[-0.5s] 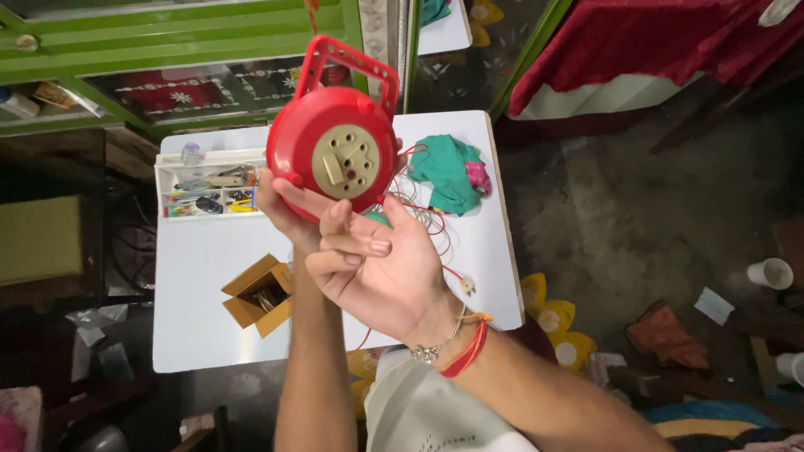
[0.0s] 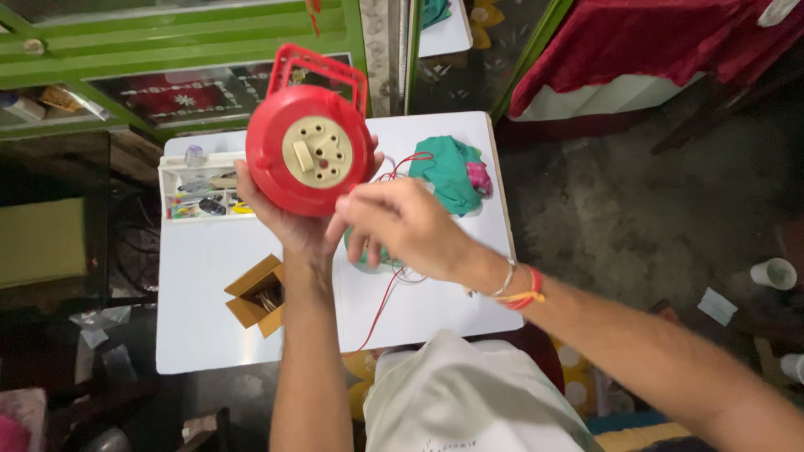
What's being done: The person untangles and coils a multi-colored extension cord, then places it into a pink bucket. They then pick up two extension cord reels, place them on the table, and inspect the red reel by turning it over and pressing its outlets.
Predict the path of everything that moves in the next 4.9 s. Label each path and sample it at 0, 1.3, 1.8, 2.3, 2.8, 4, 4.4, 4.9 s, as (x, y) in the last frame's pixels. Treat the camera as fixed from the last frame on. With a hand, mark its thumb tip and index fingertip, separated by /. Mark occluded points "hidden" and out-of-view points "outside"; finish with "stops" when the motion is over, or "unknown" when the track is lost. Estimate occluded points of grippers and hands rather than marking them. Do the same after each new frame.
red extension cord reel: (310, 151) (351, 163) (354, 164) (344, 164) (348, 167) stops
left hand: (234, 165)/(318, 114) (284, 152)/(339, 121) (285, 159)/(344, 125) (275, 152)/(339, 122) (279, 150)/(339, 119) (289, 154)/(345, 118) (288, 162)/(337, 129) (286, 158)/(339, 119)
right hand: (342, 206)/(334, 224) (360, 226)/(335, 112) (326, 170)/(412, 143) (371, 182)/(306, 203) (359, 169)/(341, 155) (338, 160)/(328, 64) (374, 120)/(390, 80) (384, 208)/(298, 149)

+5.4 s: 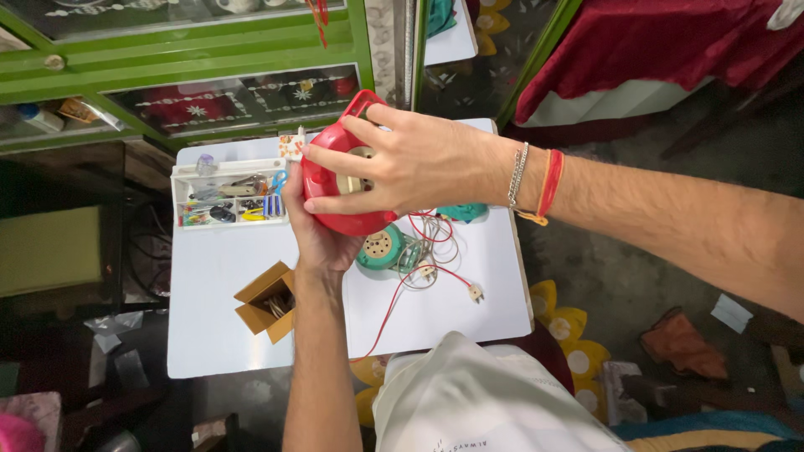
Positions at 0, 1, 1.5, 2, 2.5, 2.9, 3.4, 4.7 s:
red extension cord reel: (354, 175) (357, 169) (355, 174) (352, 175) (357, 172) (354, 165) (342, 173) (298, 175)
left hand: (288, 165)/(346, 132) (298, 166)/(346, 134) (290, 166)/(349, 134) (285, 167)/(343, 135) (296, 168)/(345, 134) (300, 168)/(344, 140) (279, 175)/(333, 131) (225, 169)/(314, 141)
right hand: (373, 190)/(305, 206) (363, 116)/(415, 174) (412, 213)/(329, 169) (387, 202)/(307, 191) (340, 208)/(394, 130) (365, 109)/(408, 181) (375, 190)/(295, 195) (400, 281)/(398, 284)

